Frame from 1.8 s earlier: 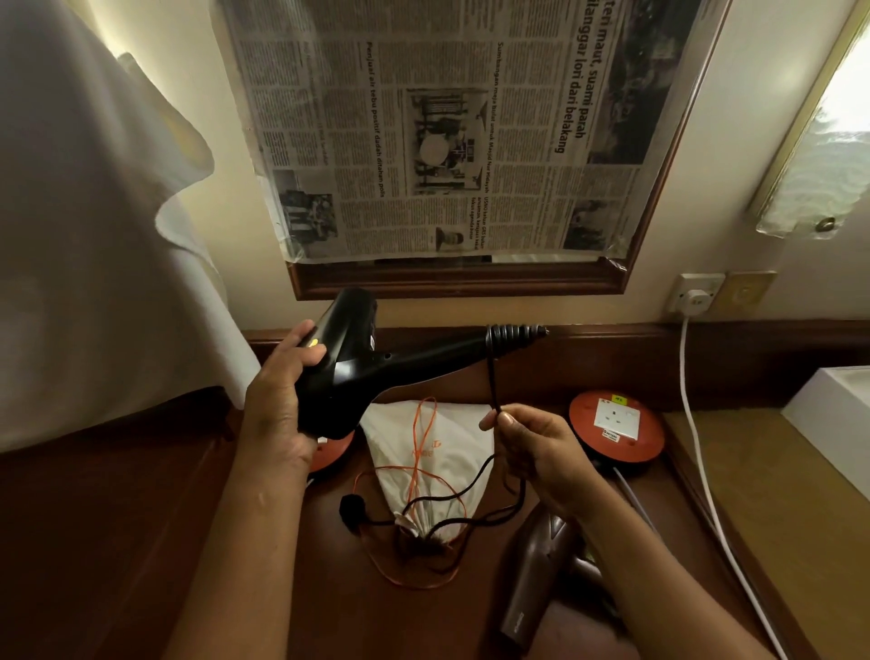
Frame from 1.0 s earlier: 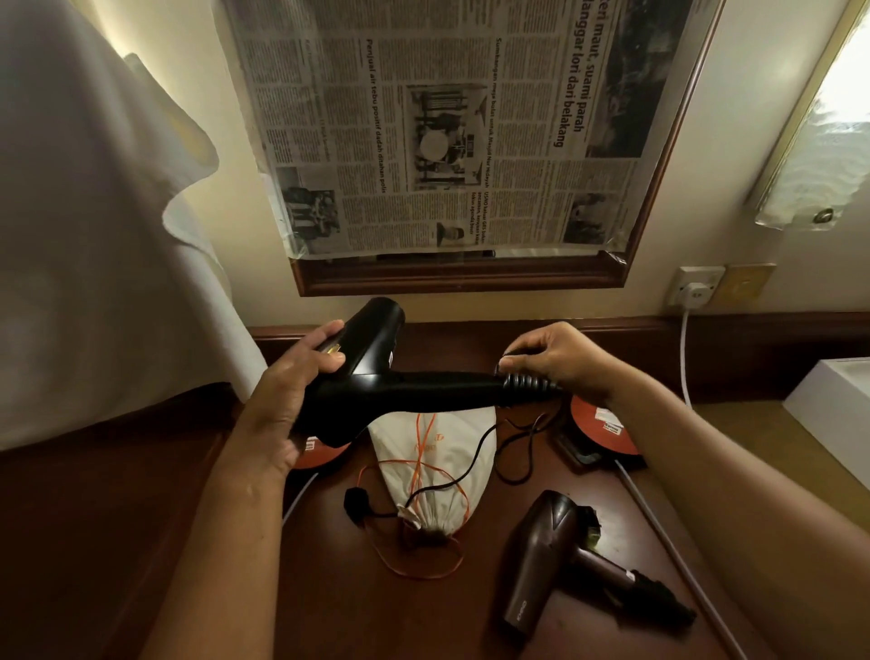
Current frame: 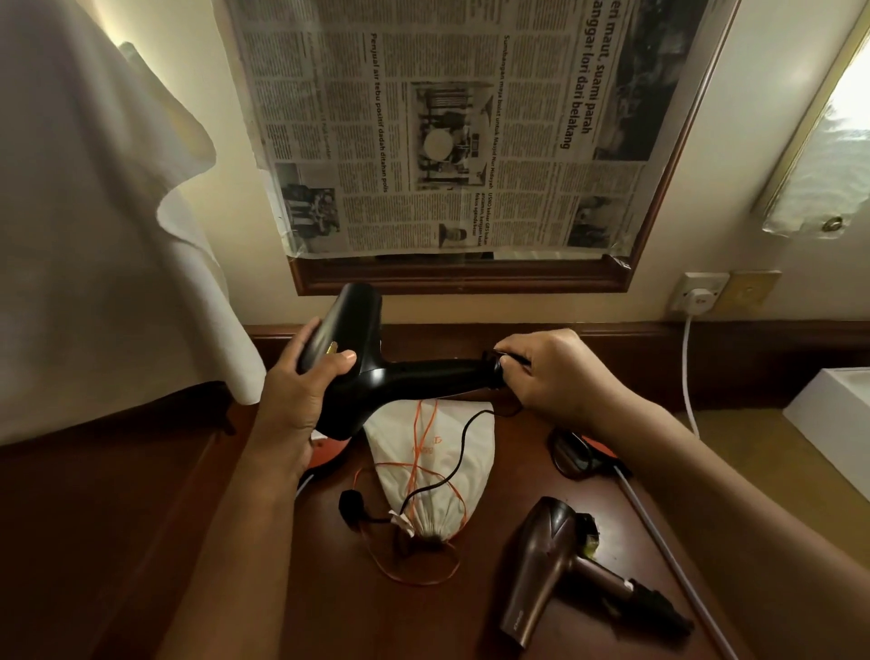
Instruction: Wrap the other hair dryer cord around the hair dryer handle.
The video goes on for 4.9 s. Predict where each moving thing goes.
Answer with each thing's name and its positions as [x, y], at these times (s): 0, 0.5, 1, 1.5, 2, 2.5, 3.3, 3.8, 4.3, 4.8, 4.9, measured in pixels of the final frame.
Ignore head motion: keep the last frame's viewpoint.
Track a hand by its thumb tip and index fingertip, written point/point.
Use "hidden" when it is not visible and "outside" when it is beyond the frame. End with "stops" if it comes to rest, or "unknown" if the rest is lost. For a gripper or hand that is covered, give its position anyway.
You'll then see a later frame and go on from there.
black hair dryer: [372, 374] [369, 365] [369, 363] [372, 355] [375, 365] [384, 387] [376, 390] [359, 366] [372, 364] [373, 350] [369, 344]
black power cord with plug: [510, 401] [495, 412] [481, 443] [479, 442] [482, 448] [527, 452] [544, 417] [508, 446] [469, 462] [465, 451] [471, 449]
left hand: [350, 352]/[322, 313] [339, 344]/[304, 315] [335, 340]/[309, 316] [331, 333]/[319, 314] [330, 344]/[328, 322] [344, 363]/[349, 329] [345, 357]/[327, 320] [330, 340]/[301, 307] [335, 342]/[312, 319] [330, 331]/[323, 312] [323, 326]/[321, 313]
right hand: [502, 353]/[491, 361] [493, 402]/[478, 392] [479, 424]/[466, 452] [477, 435]/[465, 467] [481, 440]/[478, 478] [500, 409]/[504, 431] [487, 346]/[503, 361] [481, 397]/[457, 368] [464, 417]/[442, 460] [449, 431]/[457, 453] [454, 441]/[448, 434]

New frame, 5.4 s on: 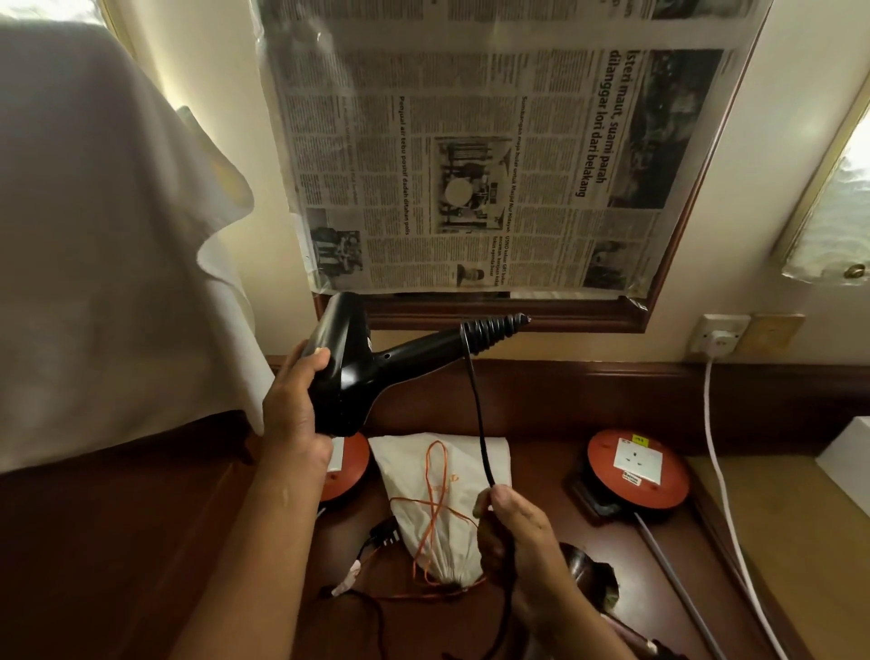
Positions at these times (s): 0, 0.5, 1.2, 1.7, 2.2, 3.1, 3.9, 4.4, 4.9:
black hair dryer: [372, 372] [382, 378] [393, 406] [392, 413] [383, 405] [401, 414] [393, 412] [393, 408] [383, 401]
black power cord with plug: [491, 486] [501, 478] [569, 475] [592, 449] [548, 436] [495, 466] [512, 470] [503, 475] [491, 471]
left hand: [329, 354]/[328, 338] [339, 355]/[346, 342] [356, 380]/[367, 350] [361, 383]/[347, 347] [355, 373]/[331, 346] [371, 392]/[371, 390] [358, 387]/[356, 386] [357, 382]/[357, 386] [341, 372]/[345, 376]
right hand: [486, 486]/[477, 518] [494, 446]/[488, 473] [515, 371]/[514, 393] [521, 337]/[509, 342] [512, 390]/[494, 394] [489, 447]/[477, 464] [512, 459]/[487, 477] [500, 468]/[491, 493] [489, 466]/[475, 489]

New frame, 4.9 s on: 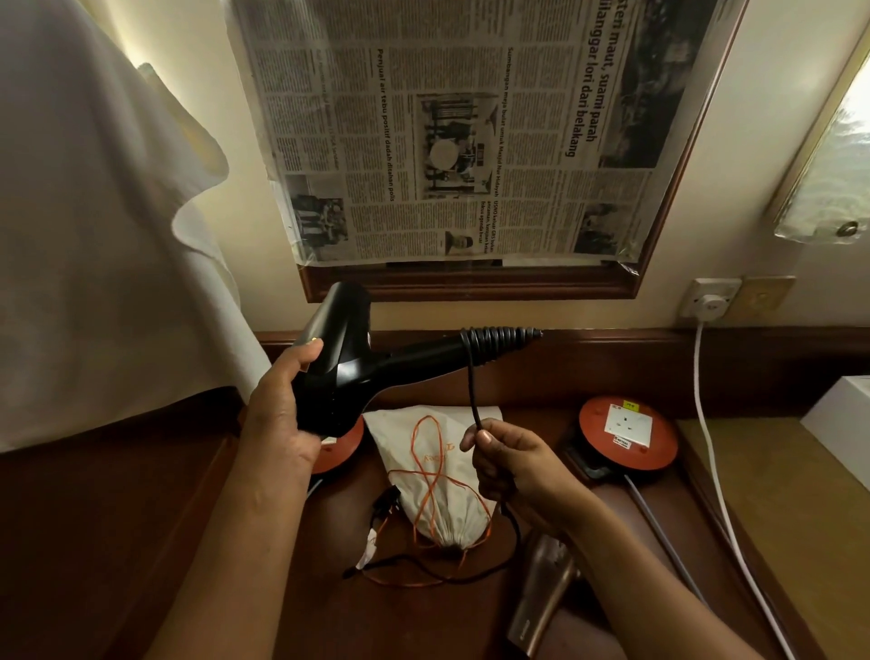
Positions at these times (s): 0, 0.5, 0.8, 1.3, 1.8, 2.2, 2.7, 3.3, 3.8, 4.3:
black hair dryer: [370, 369] [366, 370] [368, 385] [372, 409] [376, 390] [360, 369] [362, 373] [363, 362] [369, 362] [367, 382]
black power cord with plug: [480, 435] [484, 433] [515, 415] [509, 409] [507, 385] [476, 363] [467, 392] [467, 409] [468, 394] [515, 383]
left hand: [325, 340]/[330, 345] [321, 342]/[327, 345] [326, 356]/[339, 358] [342, 388]/[345, 363] [356, 369]/[340, 346] [330, 346]/[315, 328] [325, 353]/[314, 341] [316, 340]/[321, 341] [323, 338]/[334, 340] [324, 352]/[345, 351]
right hand: [478, 430]/[465, 453] [474, 406]/[478, 447] [482, 393]/[489, 420] [478, 372]/[494, 377] [475, 343]/[487, 357] [476, 355]/[462, 366] [459, 396]/[462, 421] [466, 411]/[461, 451] [465, 402]/[477, 442] [497, 388]/[496, 389]

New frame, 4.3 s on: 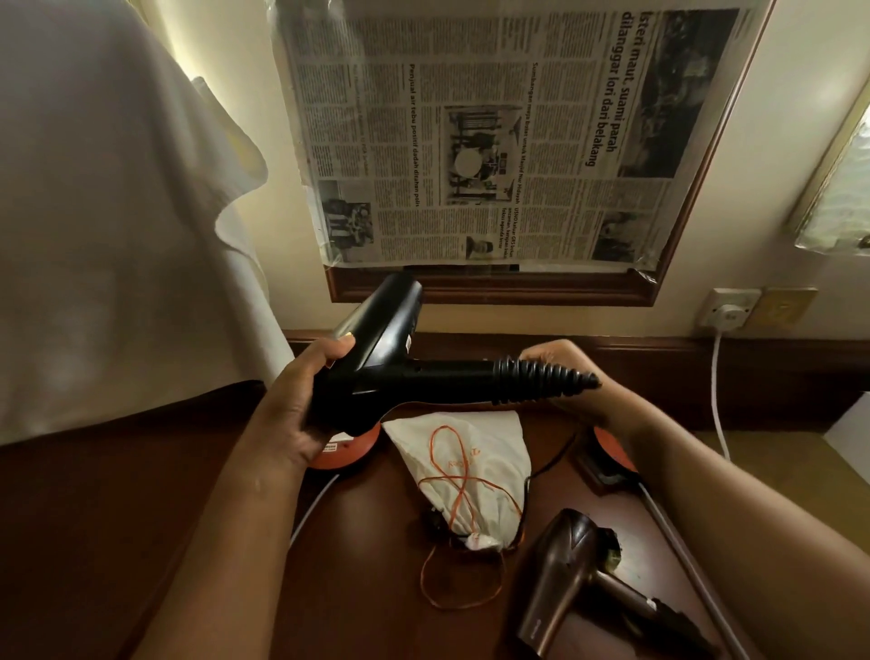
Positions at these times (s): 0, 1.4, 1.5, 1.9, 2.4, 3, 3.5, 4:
black hair dryer: [393, 373] [387, 352] [387, 351] [386, 354] [392, 351] [405, 380] [406, 387] [396, 385]
black power cord with plug: [533, 381] [492, 367] [489, 374] [480, 385] [480, 393] [529, 387] [536, 399] [519, 394]
left hand: [355, 342]/[372, 343] [357, 323]/[340, 319] [356, 326]/[342, 323] [350, 332]/[349, 336] [353, 329]/[363, 337] [381, 352]/[390, 353] [373, 359]/[388, 359] [371, 355]/[372, 350]
right hand: [514, 386]/[514, 387] [499, 369]/[479, 336] [493, 378]/[474, 356] [481, 393]/[462, 415] [479, 406]/[474, 442] [511, 397]/[513, 427] [508, 372]/[520, 378] [478, 351]/[500, 342]

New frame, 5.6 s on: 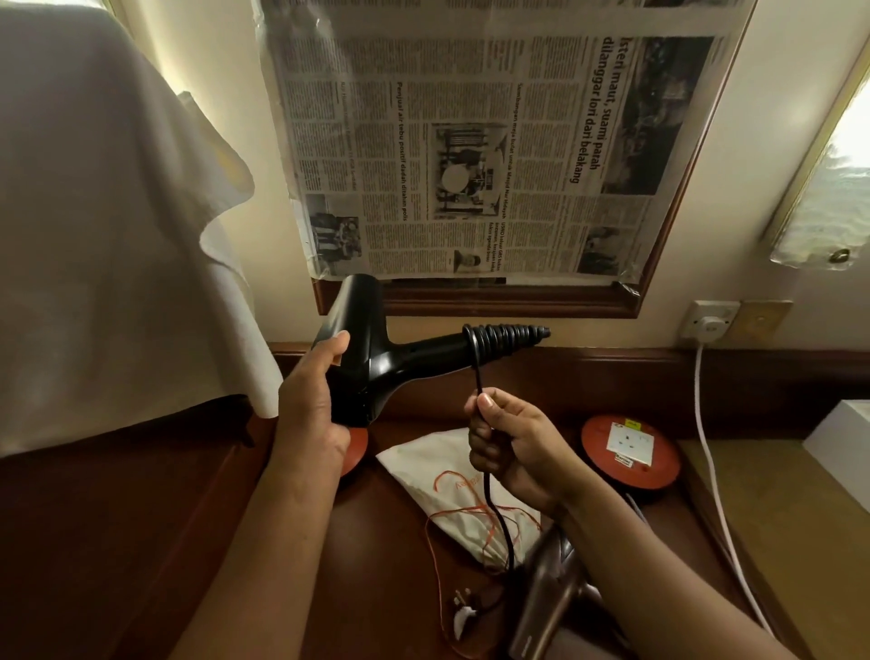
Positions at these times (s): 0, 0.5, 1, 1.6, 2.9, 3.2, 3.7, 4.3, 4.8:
black hair dryer: [385, 359] [384, 349] [378, 353] [390, 369] [369, 346] [376, 348] [379, 358] [381, 352] [398, 375]
black power cord with plug: [480, 385] [468, 385] [469, 374] [522, 376] [468, 354] [467, 365] [459, 368] [474, 354] [528, 382]
left hand: [350, 338]/[349, 339] [338, 324]/[346, 325] [334, 326]/[343, 324] [358, 334]/[377, 338] [351, 321]/[330, 315] [348, 319]/[337, 326] [343, 335]/[343, 344] [337, 327]/[348, 325] [363, 343]/[376, 344]
right hand: [478, 397]/[465, 412] [465, 409]/[455, 429] [464, 392]/[458, 415] [486, 348]/[512, 356] [470, 369]/[460, 360] [464, 391]/[462, 418] [453, 416]/[441, 423] [472, 401]/[465, 424] [494, 403]/[502, 404]

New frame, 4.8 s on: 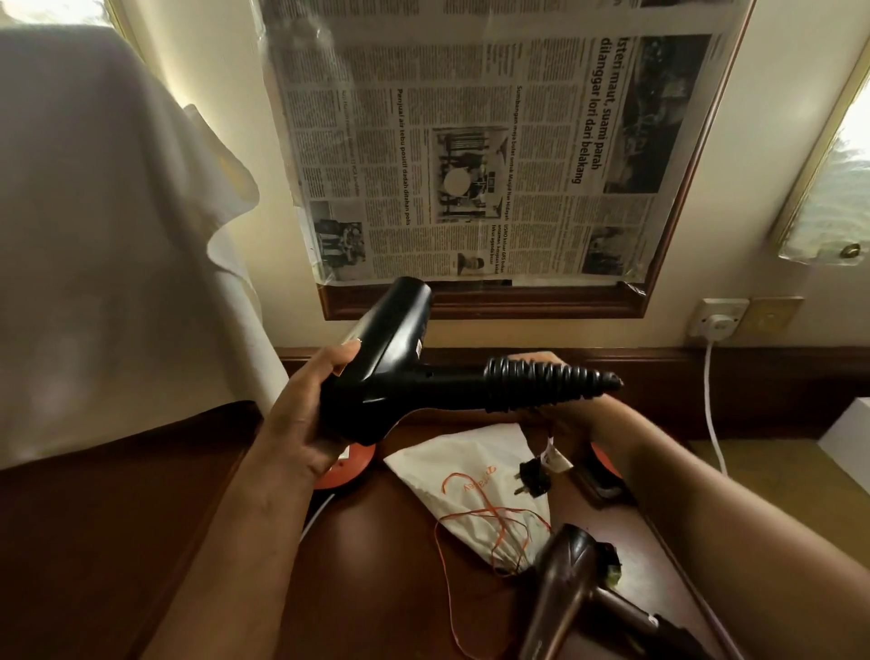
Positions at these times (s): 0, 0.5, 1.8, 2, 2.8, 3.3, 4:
black hair dryer: [402, 378] [414, 399] [396, 383] [401, 381] [391, 380] [405, 396] [401, 389]
black power cord with plug: [533, 384] [513, 409] [491, 394] [482, 388] [482, 379] [488, 387] [499, 383]
left hand: [366, 347]/[381, 348] [394, 368]/[389, 354] [373, 346]/[371, 341] [383, 348]/[369, 338] [361, 358]/[346, 346] [380, 371]/[378, 379] [364, 359]/[384, 368]
right hand: [500, 405]/[507, 406] [500, 352]/[540, 350] [494, 361]/[499, 367] [481, 378]/[484, 385] [489, 402]/[483, 400] [477, 421]/[465, 477] [474, 423]/[480, 458]

